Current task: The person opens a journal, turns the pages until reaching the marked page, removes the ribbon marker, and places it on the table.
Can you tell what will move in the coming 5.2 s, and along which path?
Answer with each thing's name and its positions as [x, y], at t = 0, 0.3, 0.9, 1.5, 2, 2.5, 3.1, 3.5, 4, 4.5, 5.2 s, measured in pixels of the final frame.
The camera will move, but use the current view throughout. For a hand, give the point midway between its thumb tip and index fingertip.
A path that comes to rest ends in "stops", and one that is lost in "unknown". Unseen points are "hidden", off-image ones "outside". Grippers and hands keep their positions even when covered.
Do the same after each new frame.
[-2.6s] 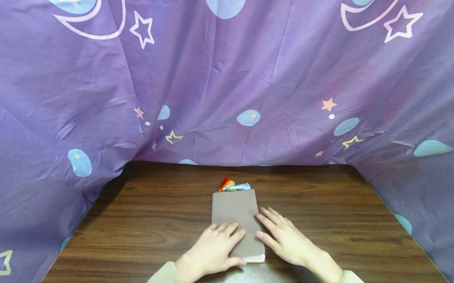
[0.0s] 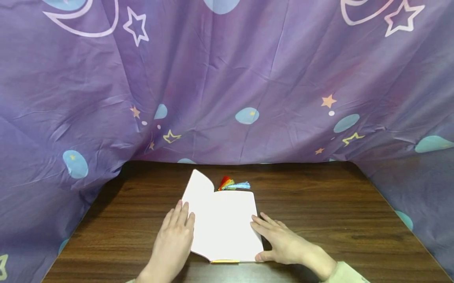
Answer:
gray-covered journal: [221, 221] [219, 221] [220, 221] [220, 221] [221, 221] [221, 221] [221, 221] [220, 220] [220, 220] [221, 220] [230, 219]
left hand: [199, 219] [200, 217] [207, 210] unknown
right hand: [258, 237] [257, 236] [254, 236] [254, 237] [254, 240] [257, 243] [258, 240] [251, 238] [237, 222] [233, 204] [216, 217]

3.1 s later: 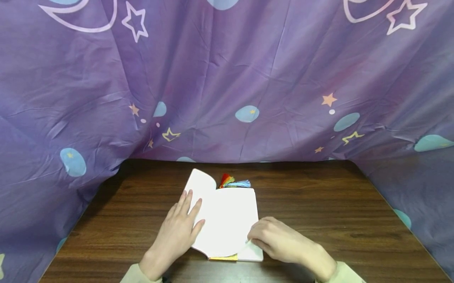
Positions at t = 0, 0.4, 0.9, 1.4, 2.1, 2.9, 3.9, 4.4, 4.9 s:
gray-covered journal: [221, 219] [220, 219] [220, 219] [221, 219] [230, 218] [226, 218] [217, 219] [214, 219] [213, 221]
right hand: [258, 239] [251, 237] [237, 220] [233, 203] [216, 216] [217, 227] [237, 204] [239, 200] [237, 206]

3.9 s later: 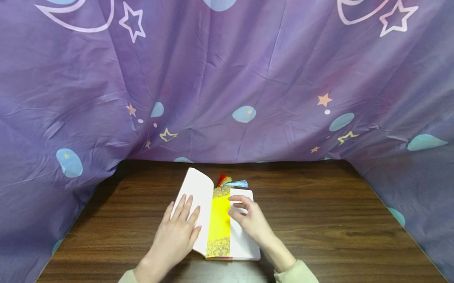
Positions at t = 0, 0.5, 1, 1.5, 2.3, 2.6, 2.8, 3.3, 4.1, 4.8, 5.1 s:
yellow bookmark with red tassel: [220, 222] [220, 221] [220, 222] [219, 223] [228, 219] [233, 216] [235, 215] [244, 212] [266, 196] [277, 206] [276, 211]
left hand: [207, 215] [205, 216] [201, 217] [198, 217] [198, 216] [199, 215] [200, 215] [203, 214] stops
right hand: [235, 204] [237, 200] [235, 205] [235, 207] [243, 202] [247, 200] [250, 199] [257, 196] [279, 180] [287, 189] [287, 197]

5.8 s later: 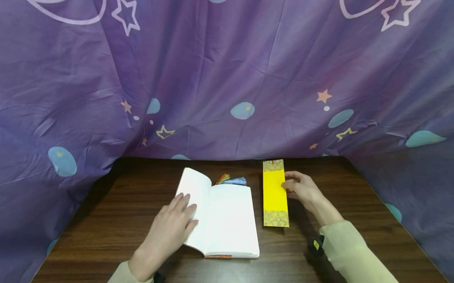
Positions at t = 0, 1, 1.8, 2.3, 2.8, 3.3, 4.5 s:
yellow bookmark with red tassel: [275, 192] [281, 217] stops
right hand: [288, 179] [291, 203] [275, 193] [247, 222] [241, 241] [246, 240] [229, 215]

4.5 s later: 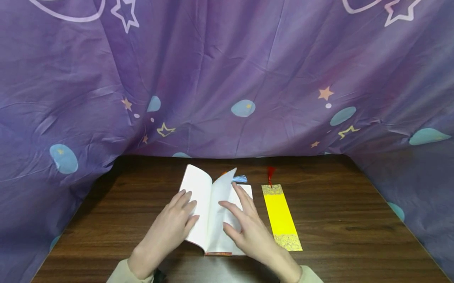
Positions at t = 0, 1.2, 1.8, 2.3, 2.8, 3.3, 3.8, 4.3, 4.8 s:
left hand: [204, 208] [202, 199] [206, 206] [200, 212] [198, 213] stops
right hand: [229, 213] [201, 215] [197, 230] [218, 229] [243, 222] [247, 235] [249, 233] [248, 216] [235, 199]

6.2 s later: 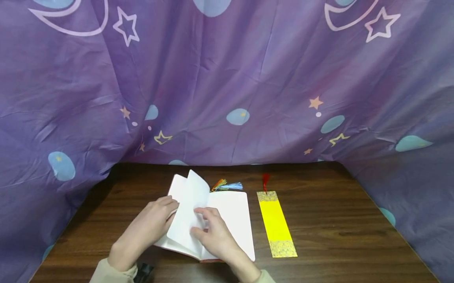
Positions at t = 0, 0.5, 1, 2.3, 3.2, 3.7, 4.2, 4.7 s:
left hand: [187, 209] [187, 199] [190, 208] [186, 216] stops
right hand: [200, 217] [197, 222] [197, 231] [226, 233] [240, 240] [242, 226] [235, 206] [221, 201]

